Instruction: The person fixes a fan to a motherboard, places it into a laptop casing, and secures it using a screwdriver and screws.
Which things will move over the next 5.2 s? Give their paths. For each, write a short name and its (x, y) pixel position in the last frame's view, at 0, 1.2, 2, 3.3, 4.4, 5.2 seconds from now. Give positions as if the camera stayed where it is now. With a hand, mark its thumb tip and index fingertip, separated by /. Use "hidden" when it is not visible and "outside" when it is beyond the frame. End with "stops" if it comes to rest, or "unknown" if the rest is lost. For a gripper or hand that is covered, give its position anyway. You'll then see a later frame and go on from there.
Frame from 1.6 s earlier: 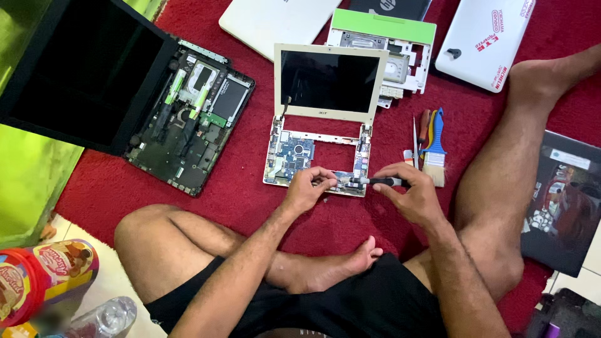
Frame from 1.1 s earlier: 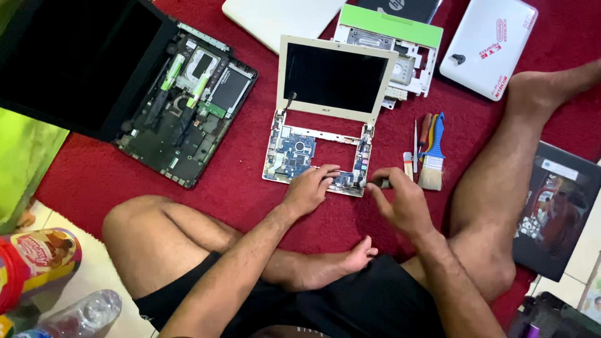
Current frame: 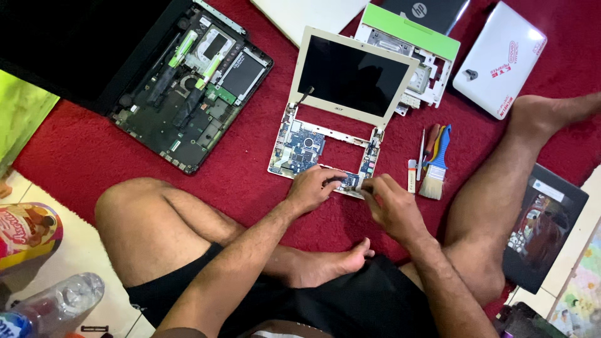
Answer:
black and silver screwdriver: (366, 191) (393, 194) (390, 193) (373, 193) (349, 184) (356, 182)
left hand: (337, 184)/(344, 177) (340, 184)/(340, 178) (340, 183)/(340, 179) (325, 187)/(352, 178) (327, 183)/(349, 175) (332, 176)/(348, 169)
right hand: (361, 194)/(361, 188) (382, 190)/(392, 188) (378, 193)/(389, 186) (365, 194)/(374, 187) (355, 198)/(354, 177) (356, 191)/(357, 184)

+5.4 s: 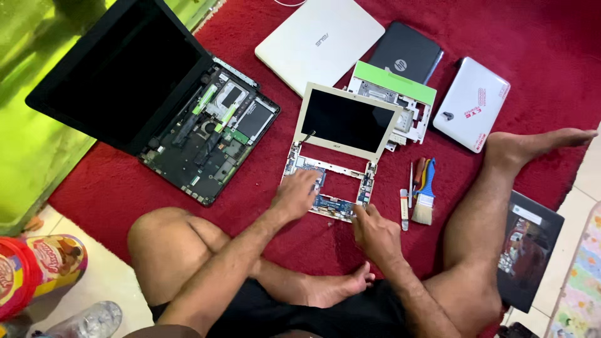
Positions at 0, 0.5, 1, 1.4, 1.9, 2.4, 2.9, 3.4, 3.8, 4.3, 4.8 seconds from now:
black and silver screwdriver: (356, 212) (358, 213) (358, 211) (359, 209) (360, 208) (355, 206) (396, 202) (385, 199) stops
left hand: (317, 193)/(322, 176) (308, 195)/(302, 166) (309, 196)/(303, 164) (309, 196)/(303, 165) (361, 190)/(377, 177) (361, 188)/(377, 173) (286, 166)/(283, 154) (292, 170)/(290, 160) (288, 178)/(288, 173) (293, 184)/(293, 179) (294, 186)/(295, 181)
right hand: (357, 219)/(355, 211) (357, 217)/(360, 216) (355, 219)/(352, 209) (355, 221)/(355, 216) (365, 224)/(357, 211) (362, 216)/(356, 217) (400, 211)/(400, 204) (320, 145)/(319, 128) (296, 170)/(292, 171) stops

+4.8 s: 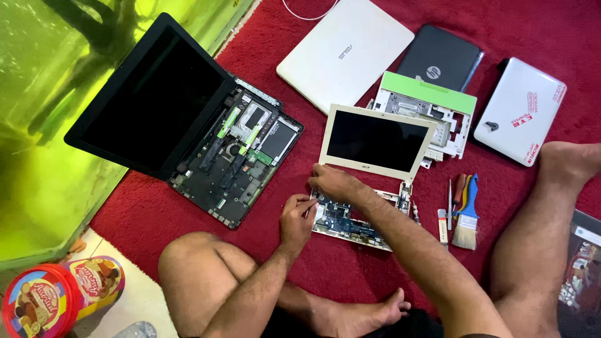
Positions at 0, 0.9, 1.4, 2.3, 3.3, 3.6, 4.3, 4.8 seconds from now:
right hand: (319, 191)/(316, 190) (317, 188)/(320, 191) (313, 188)/(314, 189) (314, 189)/(312, 189) (320, 193)/(322, 193) (320, 194)/(321, 194) (319, 190)/(317, 191) (342, 212)/(341, 200)

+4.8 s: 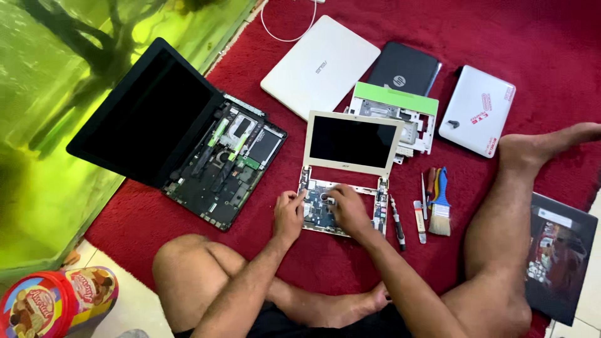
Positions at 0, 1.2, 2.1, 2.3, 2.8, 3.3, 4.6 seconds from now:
left hand: (303, 203)/(306, 191) (340, 223)/(332, 195) (387, 218)/(384, 194) (376, 217)/(375, 194) (298, 202)/(293, 194) (301, 200)/(296, 192) (343, 238)/(329, 202)
right hand: (327, 208)/(325, 196) (385, 171)/(389, 156) (380, 183)/(394, 153) (379, 184)/(392, 154) (380, 182)/(395, 155) (381, 179)/(396, 151) (410, 147)/(420, 137)

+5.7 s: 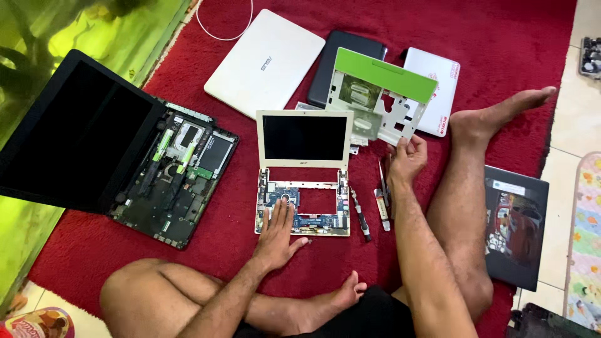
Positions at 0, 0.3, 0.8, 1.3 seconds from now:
green and white laptop top cover: (379, 97) (411, 88) (345, 143) (290, 192)
left hand: (309, 241)/(292, 206) (305, 237)/(292, 206) (237, 191)/(263, 186) (270, 208)/(273, 203)
right hand: (405, 139)/(410, 137) (421, 142)/(428, 140) (408, 142)/(407, 138) (316, 153)/(329, 135)

